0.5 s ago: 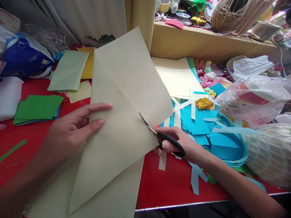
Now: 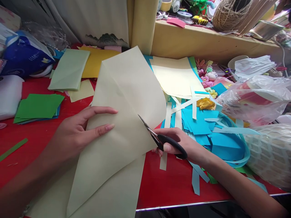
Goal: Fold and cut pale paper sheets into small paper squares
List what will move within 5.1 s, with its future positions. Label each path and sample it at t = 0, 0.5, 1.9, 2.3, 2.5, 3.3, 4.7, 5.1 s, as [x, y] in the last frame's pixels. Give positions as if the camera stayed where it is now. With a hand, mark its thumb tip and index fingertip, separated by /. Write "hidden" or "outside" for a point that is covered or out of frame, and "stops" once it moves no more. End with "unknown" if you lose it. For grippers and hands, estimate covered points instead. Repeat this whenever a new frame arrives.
creased pale paper sheet: [122, 124] [124, 117] [121, 118] [123, 126] [123, 127] [122, 144] [126, 157] [127, 159]
left hand: [115, 125]/[113, 111] [115, 125]/[114, 107] [115, 126]/[112, 108] [120, 125]/[117, 111] [121, 125]/[117, 111] [125, 130]/[122, 115] [130, 138]/[130, 124] [131, 139]/[131, 125]
right hand: [163, 149]/[143, 141] [159, 145]/[152, 149] [151, 149]/[145, 143] [150, 147]/[143, 140] [150, 147]/[143, 141] [148, 146]/[141, 140] [150, 143]/[144, 137] [150, 142]/[143, 137]

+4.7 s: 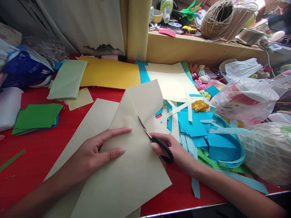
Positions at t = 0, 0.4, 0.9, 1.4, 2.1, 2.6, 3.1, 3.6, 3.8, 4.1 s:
black-handled scissors: [156, 141] [157, 141] [160, 140] [162, 140] [166, 135] [162, 131] [165, 129] stops
creased pale paper sheet: [125, 163] [126, 165] [128, 169] [131, 171] [135, 173] [138, 170] [139, 172] [140, 173] stops
left hand: [128, 143]/[128, 130] [129, 145]/[129, 131] [131, 149]/[131, 134] [133, 151]/[133, 137] [136, 154]/[136, 140] [137, 156]/[138, 143] [139, 158]/[139, 145] stops
right hand: [147, 148]/[142, 142] [147, 147]/[141, 142] [149, 146]/[143, 142] [149, 147]/[145, 142] [149, 143]/[146, 138] [149, 142]/[147, 136] [150, 136]/[146, 134] [150, 134]/[146, 132] [149, 134]/[147, 133] [150, 134]/[148, 134]

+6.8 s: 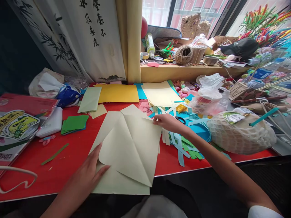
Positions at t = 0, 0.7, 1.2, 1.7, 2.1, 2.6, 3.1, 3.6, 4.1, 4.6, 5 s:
creased pale paper sheet: [130, 145] [135, 141] [132, 144] [129, 143] [130, 140] [130, 133] [130, 138] [130, 138] [137, 115] stops
left hand: [108, 161]/[101, 144] [118, 168]/[126, 157] [105, 167]/[110, 164] [111, 151]/[109, 155] [109, 147]/[104, 154] [121, 127]/[118, 122] [130, 126]/[125, 127] [131, 125]/[133, 119] [121, 109]/[114, 102] [120, 108]/[115, 105] [119, 108]/[113, 105]
right hand: [153, 121]/[154, 123] [150, 176]/[136, 148] [156, 166]/[144, 160] [156, 141]/[153, 142] [152, 131]/[158, 137] [147, 125]/[152, 128] [146, 120]/[149, 120] [149, 115]/[148, 111] [161, 103]/[159, 100] [161, 102]/[158, 101] [163, 101]/[158, 102]

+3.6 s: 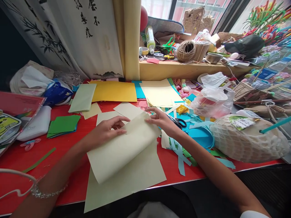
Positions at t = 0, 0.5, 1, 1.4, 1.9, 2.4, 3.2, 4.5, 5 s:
creased pale paper sheet: [125, 144] [133, 118] stops
left hand: [126, 129]/[129, 122] [114, 111]/[108, 102] [113, 110]/[107, 106] [112, 110]/[105, 106] [112, 110]/[106, 108] stops
right hand: [146, 118]/[146, 113] [161, 105]/[159, 101] [161, 103]/[158, 102] [163, 103]/[158, 104] [165, 102]/[159, 104] [166, 102]/[161, 106] stops

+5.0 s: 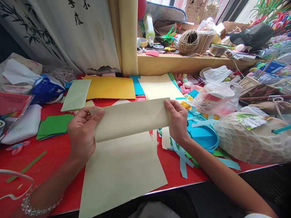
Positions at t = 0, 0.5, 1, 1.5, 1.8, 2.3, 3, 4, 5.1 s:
creased pale paper sheet: [131, 119] [131, 119] [131, 119] [126, 121] [126, 120] [125, 120] [127, 120] [127, 129] [124, 127]
left hand: [104, 111]/[100, 109] [104, 110]/[99, 108] [105, 110]/[101, 110] [105, 109]/[102, 112] [102, 110]/[100, 110] [102, 110]/[100, 110] [103, 110]/[100, 110] [106, 118]/[105, 119] [105, 119]/[107, 112]
right hand: [166, 101]/[162, 103] [166, 101]/[162, 103] [164, 103]/[160, 105] [157, 108]/[155, 112] [155, 109]/[153, 111] [155, 109]/[152, 108] [157, 108]/[153, 108] [148, 119]/[149, 123] [88, 177]/[92, 145]

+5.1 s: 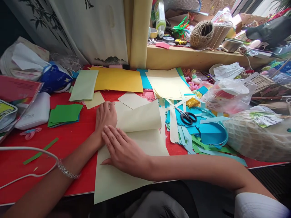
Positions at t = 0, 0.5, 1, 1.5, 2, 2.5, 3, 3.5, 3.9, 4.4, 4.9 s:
creased pale paper sheet: [133, 119] [135, 119] [134, 122] [131, 121] [132, 122] [133, 122] [140, 119] [146, 109] [146, 109] [148, 109] [149, 109]
left hand: [114, 110]/[115, 104] [111, 110]/[113, 104] [110, 111]/[113, 104] [151, 136]/[154, 128] [101, 146]/[105, 134] [143, 116]/[137, 111] [134, 109]/[128, 112] [122, 99]/[120, 98] stops
right hand: [100, 164]/[103, 134] [114, 159]/[115, 135] [149, 149]/[142, 134] [161, 146]/[153, 133] [164, 144]/[153, 134] [156, 132]/[154, 133] [164, 102]/[158, 105] [178, 96]/[172, 94] [178, 96]/[173, 97] [179, 95]/[174, 98] [181, 95]/[175, 97]

